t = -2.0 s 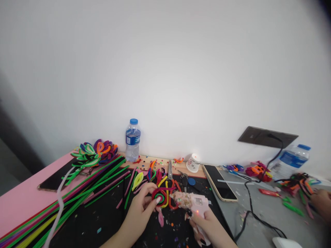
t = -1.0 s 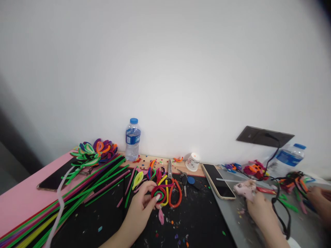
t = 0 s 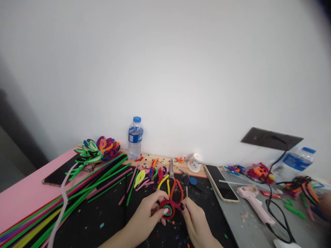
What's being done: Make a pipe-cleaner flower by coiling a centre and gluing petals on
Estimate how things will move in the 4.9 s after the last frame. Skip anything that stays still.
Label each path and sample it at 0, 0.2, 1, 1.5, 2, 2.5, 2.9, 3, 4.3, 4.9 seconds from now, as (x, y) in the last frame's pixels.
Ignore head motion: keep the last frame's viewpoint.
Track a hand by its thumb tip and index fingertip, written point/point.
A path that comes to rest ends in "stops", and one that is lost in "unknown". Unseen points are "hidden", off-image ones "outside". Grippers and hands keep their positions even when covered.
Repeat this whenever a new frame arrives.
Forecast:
red and green pipe-cleaner coil: (168, 209) (168, 208) (167, 207) (168, 207) (170, 210) (171, 212) (171, 214) (171, 212) (170, 211) (174, 214)
left hand: (168, 209)/(169, 204) (168, 207)/(169, 202) (169, 206)/(168, 198) (170, 207)/(168, 199) (173, 209)/(169, 199) (174, 213)/(170, 202) (174, 214)/(170, 202) (174, 213)/(170, 202) (175, 213)/(169, 199) (177, 220)/(172, 202)
right hand: (184, 207)/(180, 215) (182, 207)/(180, 217) (178, 206)/(181, 220) (175, 210)/(179, 222) (175, 213)/(179, 223) (173, 218)/(179, 222) (172, 220)/(177, 223) (172, 218)/(178, 222) (172, 214)/(176, 219) (176, 217)/(183, 225)

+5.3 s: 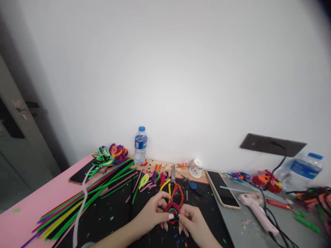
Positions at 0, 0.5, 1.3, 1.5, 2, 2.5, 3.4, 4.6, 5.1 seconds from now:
left hand: (174, 216)/(171, 201) (169, 213)/(170, 201) (167, 213)/(172, 210) (167, 214)/(173, 209) (167, 214)/(172, 210) (170, 212)/(171, 206) (174, 214)/(173, 207) stops
right hand: (175, 214)/(181, 222) (173, 215)/(179, 222) (175, 217)/(177, 220) (175, 216)/(176, 219) (172, 215)/(176, 220) (179, 207)/(177, 209) (183, 211)/(180, 215) (184, 210)/(179, 212) (184, 212)/(182, 217)

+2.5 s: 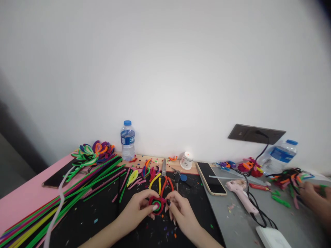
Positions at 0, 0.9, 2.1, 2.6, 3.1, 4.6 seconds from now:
right hand: (168, 201)/(166, 203) (172, 205)/(169, 209) (173, 203)/(169, 205) (173, 205)/(171, 210) (172, 205)/(166, 205) (234, 189)/(240, 182)

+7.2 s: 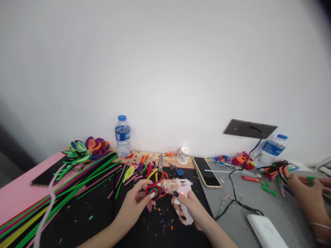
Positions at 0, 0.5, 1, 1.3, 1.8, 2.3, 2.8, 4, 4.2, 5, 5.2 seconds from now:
red and green pipe-cleaner coil: (153, 192) (153, 191) (153, 193) (153, 192) (152, 191) (151, 189) (151, 188) (150, 189) (150, 189) (156, 198) (157, 198)
pink hot glue gun: (181, 192) (182, 193) (181, 193) (181, 193) (182, 192) (183, 192) (183, 192) (231, 176) (229, 178) stops
left hand: (155, 193)/(153, 186) (153, 193)/(151, 184) (154, 194)/(153, 186) (153, 193)/(152, 185) (152, 191)/(151, 184) (151, 190)/(150, 183) (151, 189)/(150, 182) (150, 189)/(149, 182) (149, 190)/(149, 183) (157, 198)/(158, 191) (157, 198)/(158, 191)
right hand: (175, 192)/(176, 197) (176, 192)/(176, 197) (175, 192)/(176, 198) (176, 192)/(176, 197) (176, 191)/(177, 198) (176, 192)/(177, 198) (176, 191)/(177, 199) (232, 181)/(235, 182) (232, 183)/(236, 183) (173, 205)/(165, 188) (172, 206)/(165, 191)

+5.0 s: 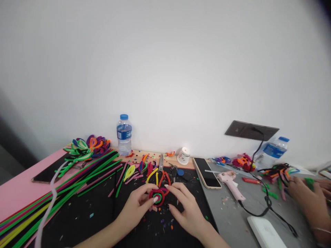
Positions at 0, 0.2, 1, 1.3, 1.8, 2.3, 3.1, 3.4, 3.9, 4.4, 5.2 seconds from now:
red and green pipe-cleaner coil: (157, 198) (157, 197) (157, 197) (157, 197) (157, 198) (156, 197) (155, 195) (156, 194) (154, 191) (157, 193) (156, 197)
left hand: (158, 198)/(159, 191) (157, 197)/(159, 191) (157, 197)/(160, 191) (157, 198)/(161, 193) (156, 198)/(161, 193) (156, 197)/(160, 192) (157, 196)/(159, 192) (156, 194)/(158, 188) (156, 194)/(155, 185) (157, 201)/(158, 187) (152, 205)/(159, 191)
right hand: (174, 205)/(166, 188) (173, 206)/(166, 190) (171, 209)/(163, 193) (171, 210)/(163, 194) (171, 211)/(162, 195) (172, 209)/(163, 194) (170, 209)/(162, 196) (167, 204)/(162, 195) (161, 192)/(160, 190) (163, 191)/(164, 191) (160, 193)/(162, 193)

